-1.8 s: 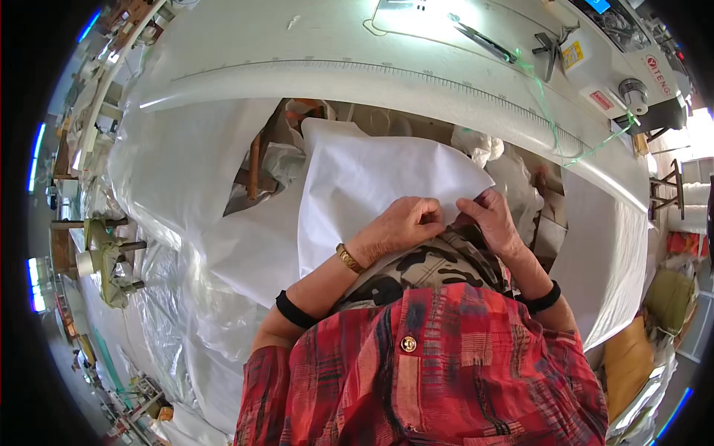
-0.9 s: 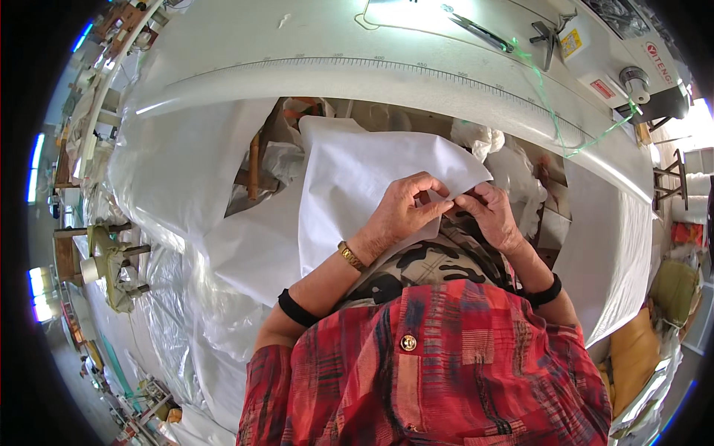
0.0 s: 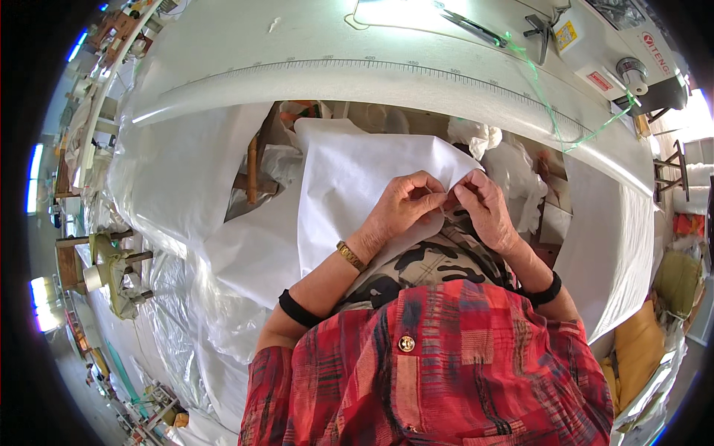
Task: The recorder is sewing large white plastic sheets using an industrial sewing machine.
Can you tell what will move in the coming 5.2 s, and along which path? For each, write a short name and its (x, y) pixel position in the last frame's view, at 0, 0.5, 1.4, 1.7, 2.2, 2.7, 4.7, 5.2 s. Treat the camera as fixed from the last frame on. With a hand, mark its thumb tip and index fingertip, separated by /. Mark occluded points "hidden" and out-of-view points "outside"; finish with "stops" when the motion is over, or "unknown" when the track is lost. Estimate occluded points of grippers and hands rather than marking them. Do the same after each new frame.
white woven plastic sheet: (357, 184) (358, 182) (360, 182) (358, 183) (359, 183) (355, 183) hidden (147, 212)
left hand: (443, 197)/(440, 197) (442, 193)/(440, 197) (439, 215)/(434, 209) (437, 214)/(435, 209) (431, 213)/(433, 209) (420, 190)/(423, 194) unknown
right hand: (457, 190)/(456, 196) (438, 212)/(448, 204) (444, 203)/(441, 208) (441, 206)/(439, 210) (439, 208)/(441, 213) (451, 180)/(446, 175) (324, 275)/(302, 167) (383, 309)/(372, 301)

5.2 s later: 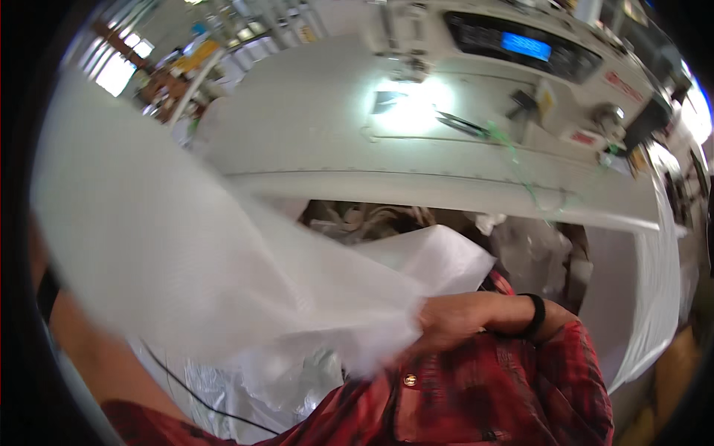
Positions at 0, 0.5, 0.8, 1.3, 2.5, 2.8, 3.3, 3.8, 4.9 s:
white woven plastic sheet: (234, 273) (418, 229) (384, 251) (401, 257) (551, 125) stops
clear plastic liner bag: (527, 254) (527, 254) (527, 254) hidden (602, 267) (650, 216) (355, 201) (452, 261) (387, 211)
right hand: (383, 349)/(379, 346) (469, 284)/(458, 289) (512, 260)/(503, 264) (514, 266)/(513, 265) (677, 296)/(675, 269) (644, 320)/(632, 238) (523, 286)/(538, 235) (572, 261)/(575, 256) (559, 233)/(557, 239)

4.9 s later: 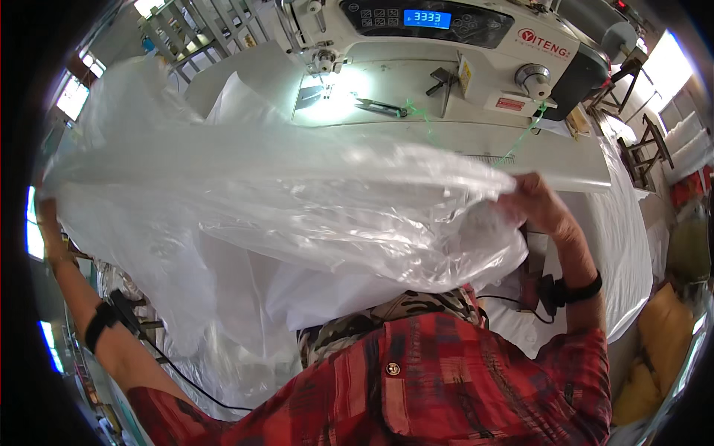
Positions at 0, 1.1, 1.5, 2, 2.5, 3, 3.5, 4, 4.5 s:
clear plastic liner bag: (301, 195) (289, 224) (336, 201) (279, 192) (284, 238) (333, 229) (326, 232) (337, 233) (317, 202)
left hand: (76, 181)/(69, 175) (77, 218)/(71, 209) (317, 167)/(308, 101) (101, 183)/(97, 170) (152, 215)/(138, 172) (273, 202)/(272, 208) (267, 206)/(257, 192) (353, 184)/(352, 180) (307, 111)/(296, 124)
right hand: (492, 199)/(492, 206) (449, 186)/(457, 184) (313, 110)/(355, 122) (400, 166)/(410, 165) (329, 167)/(341, 179) (429, 162)/(413, 156) (419, 233)/(417, 225) (389, 188)/(384, 154) (380, 166)/(391, 101)

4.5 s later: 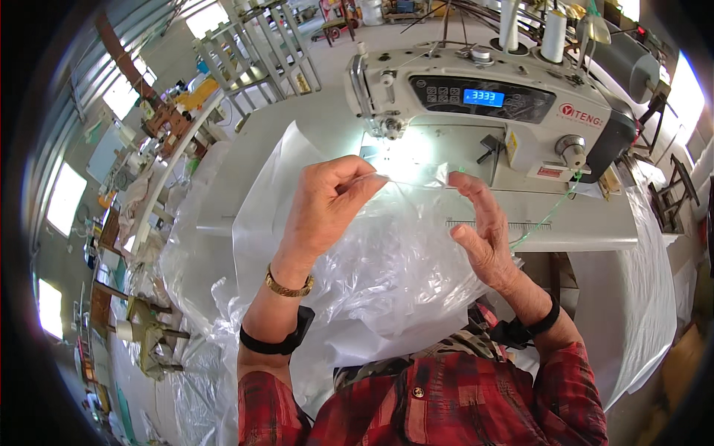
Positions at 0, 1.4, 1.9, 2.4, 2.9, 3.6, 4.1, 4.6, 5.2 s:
white woven plastic sheet: (273, 223) (273, 223) (273, 223) (273, 223) (273, 223) (273, 223) (273, 223) (273, 223) (319, 247)
clear plastic liner bag: (385, 262) (268, 240) (213, 232) (212, 279) (204, 248) (262, 293) (277, 280) (297, 273) (328, 246)
left hand: (382, 182)/(370, 192) (119, 101)/(120, 103) unknown
right hand: (442, 237)/(452, 178) (483, 292)/(485, 289) (348, 242)/(323, 224) (365, 339)/(373, 329) (316, 238)/(312, 222) (387, 286)/(372, 237) (371, 327)/(346, 285) (389, 306)/(386, 308) (372, 230)/(375, 222)

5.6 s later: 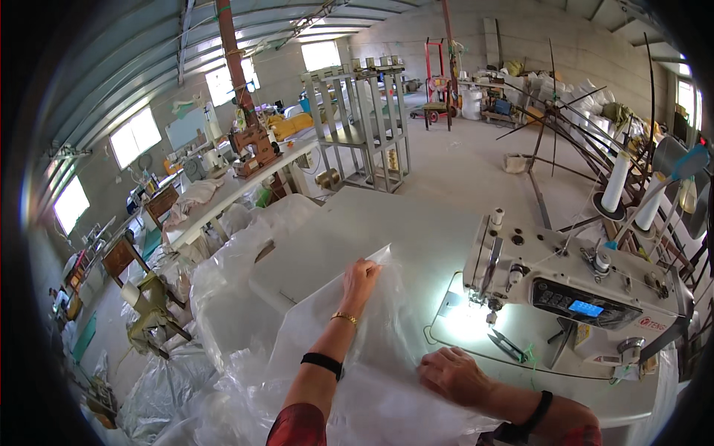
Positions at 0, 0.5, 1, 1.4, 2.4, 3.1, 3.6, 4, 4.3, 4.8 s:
white woven plastic sheet: (368, 362) (376, 367) (375, 378) (390, 399) (391, 397) (388, 384) (393, 387) (412, 371) stops
clear plastic liner bag: (374, 357) (381, 353) (378, 357) (393, 384) (400, 382) (402, 374) (409, 373) (411, 362) (413, 365) (416, 367)
left hand: (378, 266)/(374, 267) (373, 269)/(366, 269) (373, 270)/(367, 271) (409, 309)/(405, 307) (450, 331)/(446, 326) (454, 335)/(443, 331) (444, 329)/(434, 327) (438, 331)/(433, 327) (441, 334)/(439, 332) (442, 331)/(428, 326)
right hand: (424, 383)/(425, 374) (429, 375)/(422, 367) (424, 379)/(414, 367) (437, 355)/(446, 353) (435, 363)/(454, 360) (449, 363)/(463, 362) (445, 360)/(452, 358) (437, 354)/(451, 355) stops

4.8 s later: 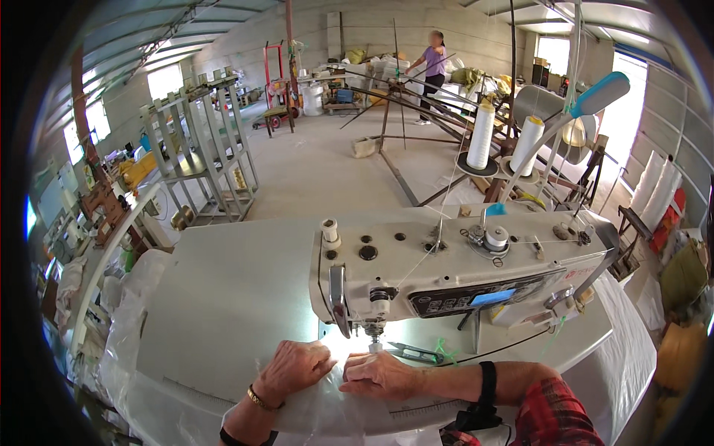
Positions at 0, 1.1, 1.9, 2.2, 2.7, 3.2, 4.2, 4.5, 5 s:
white woven plastic sheet: (324, 424) (323, 426) (320, 436) (326, 445) outside outside stops
clear plastic liner bag: (329, 410) (326, 403) (322, 406) (324, 415) (329, 419) (357, 421) stops
left hand: (335, 362)/(318, 361) (317, 349)/(303, 347) (315, 336)/(309, 333) (316, 333)/(309, 334) (320, 336)/(313, 344) (350, 357)/(342, 359) (354, 359)/(352, 360) stops
right hand: (343, 391)/(360, 383) (347, 381)/(354, 379) (349, 382)/(357, 378) (350, 388)/(355, 381) (357, 397)/(364, 390) (375, 354)/(390, 342) (386, 350)/(386, 346) (387, 359)/(382, 356) (378, 374)/(380, 357)

